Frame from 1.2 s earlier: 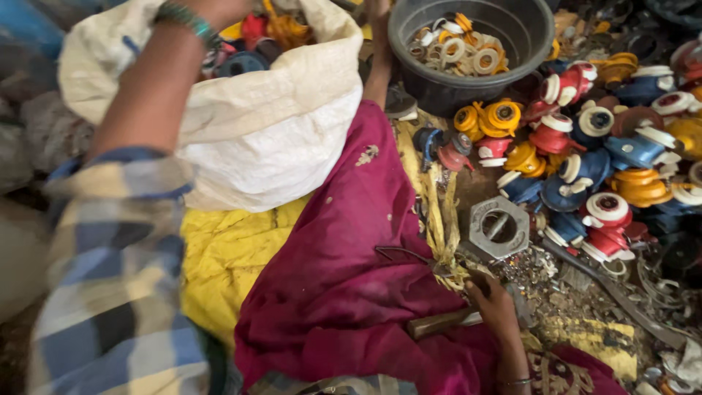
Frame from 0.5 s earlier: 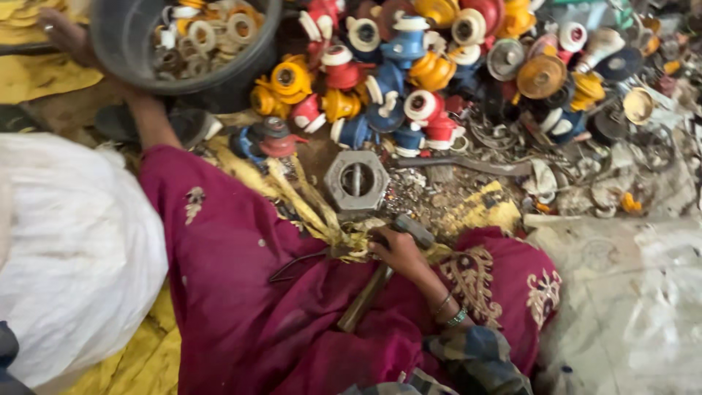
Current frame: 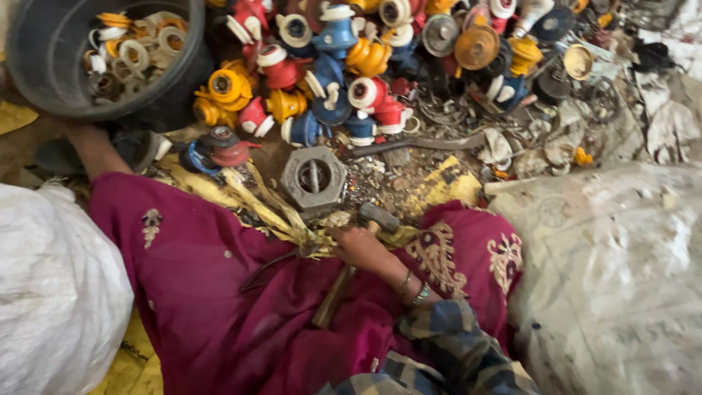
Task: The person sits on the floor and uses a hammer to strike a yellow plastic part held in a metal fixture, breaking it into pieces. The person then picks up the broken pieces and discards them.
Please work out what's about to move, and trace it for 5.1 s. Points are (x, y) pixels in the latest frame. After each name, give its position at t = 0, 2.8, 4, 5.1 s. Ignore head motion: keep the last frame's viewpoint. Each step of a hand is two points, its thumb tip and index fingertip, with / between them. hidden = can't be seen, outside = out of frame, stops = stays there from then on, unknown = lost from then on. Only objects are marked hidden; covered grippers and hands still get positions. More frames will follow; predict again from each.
yellow plastic regulator part: (477, 48) (425, 76) (410, 100) (262, 204)
left hand: (208, 184)/(187, 168) (226, 315)/(227, 301) (231, 300)/(225, 291) (316, 221)/(276, 186)
right hand: (333, 248)/(329, 231) (444, 113)/(438, 104) (412, 122)/(432, 101) (377, 264)/(373, 253)

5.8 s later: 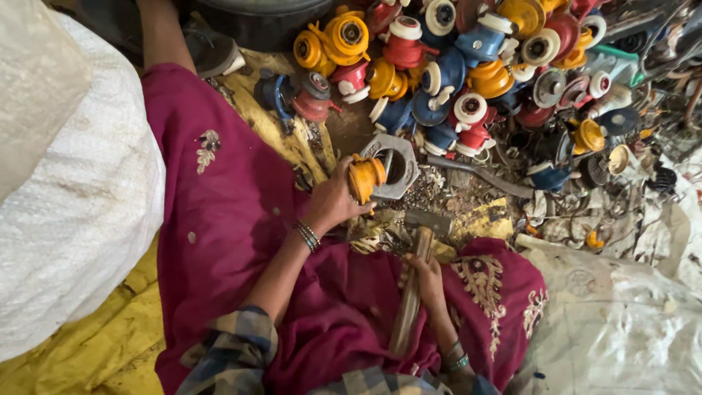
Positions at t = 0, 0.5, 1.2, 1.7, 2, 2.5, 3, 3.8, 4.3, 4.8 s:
wooden-handled hammer: (414, 283) (399, 236) (410, 231) (406, 217) (468, 223) (448, 216) (427, 226) (476, 210) (420, 230) (406, 223)
right hand: (412, 255)/(410, 257) (384, 225)/(396, 213) (399, 214)/(415, 203) (399, 215)/(411, 204) (463, 222)/(465, 211) (437, 210)/(446, 203) (417, 207)/(420, 209) (464, 204)/(458, 204) (408, 213)/(420, 206) (396, 207)/(409, 200)

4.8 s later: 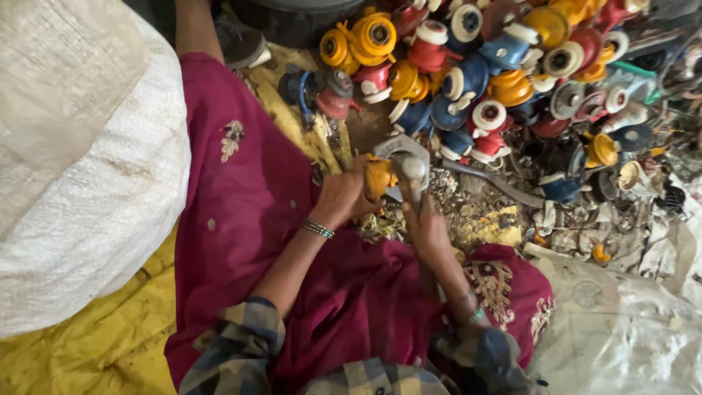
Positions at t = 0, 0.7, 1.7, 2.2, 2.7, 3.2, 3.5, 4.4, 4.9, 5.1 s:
wooden-handled hammer: (418, 219) (420, 225) (477, 222) (534, 229) (478, 213) (426, 232) (409, 242) stops
yellow plastic regulator part: (378, 178) (374, 184) (371, 182) (369, 185) (365, 191) (364, 187) (364, 180) stops
left hand: (387, 205)/(364, 161) (376, 203)/(356, 156) (374, 208)/(356, 160) (370, 210)/(353, 161) (367, 217)/(350, 164) (369, 205)/(347, 164) (374, 187)/(363, 176) (374, 189)/(349, 155) (373, 193)/(357, 163) (374, 193)/(350, 167)
right hand: (407, 205)/(419, 200) (414, 206)/(419, 205) (427, 218)/(429, 217) (503, 243)/(496, 221) (473, 224)/(467, 214) (416, 219)/(421, 219) (404, 225)/(411, 227) (406, 227)/(410, 230) (405, 227)/(409, 230) (401, 231)/(408, 228)

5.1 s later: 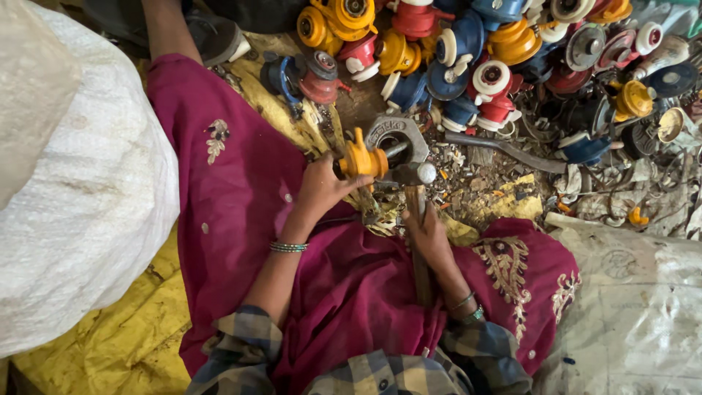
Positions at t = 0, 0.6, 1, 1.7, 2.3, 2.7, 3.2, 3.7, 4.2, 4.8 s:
wooden-handled hammer: (418, 227) (416, 227) (415, 228) (406, 204) (456, 249) (424, 249) (430, 250) (466, 209) (499, 201) (512, 204)
left hand: (370, 178)/(346, 153) (346, 159)/(334, 153) (338, 151)/(331, 150) (335, 148)/(331, 148) (333, 146)/(329, 144) (333, 147)/(332, 151) (330, 147)/(332, 151) (335, 151)/(326, 147) (335, 151)/(324, 143) (332, 147)/(327, 146)
right hand: (407, 214)/(416, 210) (402, 220)/(411, 213) (401, 220)/(410, 214) (394, 203)/(414, 188) (452, 255)/(450, 242) (427, 236)/(417, 247) (433, 275)/(420, 276) (427, 251)/(441, 236) (451, 247)/(459, 236) (457, 244)/(458, 243)

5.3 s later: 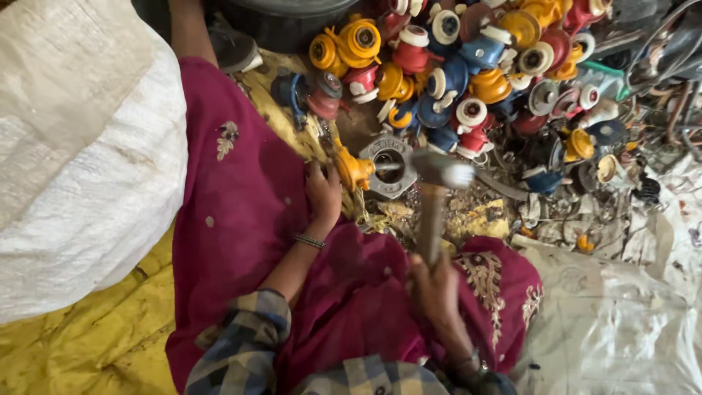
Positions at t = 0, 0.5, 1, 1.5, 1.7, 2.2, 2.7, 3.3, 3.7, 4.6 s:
wooden-handled hammer: (431, 219) (399, 229) (419, 261) (400, 258) stops
yellow plastic regulator part: (352, 168) (348, 173) (341, 162) (353, 173) (377, 188) (380, 188) (324, 185) (321, 173) (323, 175) (326, 178)
small metal rings: hidden hidden hidden hidden hidden (423, 195) (401, 195) (377, 195) hidden hidden
left hand: (331, 159)/(324, 152) (326, 160)/(324, 154) (326, 156)/(324, 160) (358, 185)/(339, 163) (374, 211)/(371, 177) (376, 206)/(390, 179) (330, 188)/(307, 171) (329, 185)/(309, 159) (332, 183)/(307, 152) (334, 187)/(315, 161)
right hand: (418, 258)/(422, 252) (395, 252)/(401, 244) (426, 269)/(407, 280) (454, 194)/(453, 195) (443, 194)/(446, 192) (452, 196)/(453, 194) (402, 192)/(409, 177) (387, 188)/(383, 179) outside (377, 111)/(391, 107)

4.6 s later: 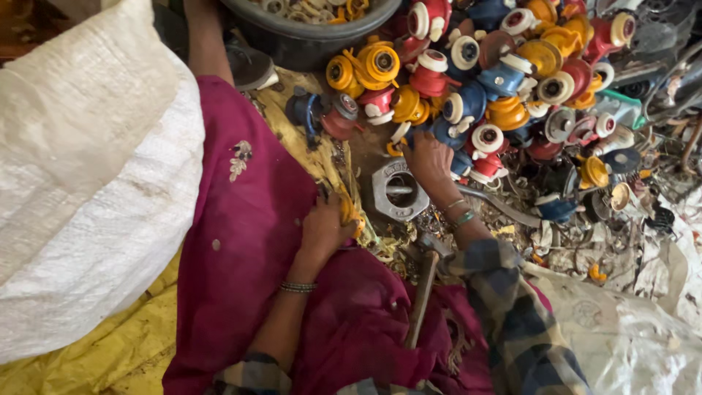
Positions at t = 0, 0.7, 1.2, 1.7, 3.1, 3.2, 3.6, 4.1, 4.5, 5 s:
wooden-handled hammer: (423, 287) (423, 287) (423, 287) (423, 287) (423, 287) (423, 287) (423, 287) (423, 287) (422, 298) (438, 303)
yellow plastic regulator part: (349, 214) (347, 213) (341, 219) (360, 252) (408, 244) (406, 242) (392, 235) (380, 217) (376, 214) (370, 208)
left hand: (357, 223)/(338, 196) (358, 223)/(336, 195) (342, 216)/(329, 204) (339, 238)/(357, 239) (423, 266)/(402, 237) (419, 262)/(400, 236) (394, 244)/(378, 222) (376, 221)/(367, 203) (377, 221)/(365, 203) (365, 220)/(358, 204)
right hand: (403, 147)/(417, 142) (429, 54)/(439, 54) (441, 257)/(443, 253) (421, 257)/(424, 251) (406, 263)/(382, 252) (401, 262)/(383, 251) (385, 269)/(379, 247) (415, 280)/(418, 261) (428, 302)/(424, 288) (430, 283)/(422, 279)

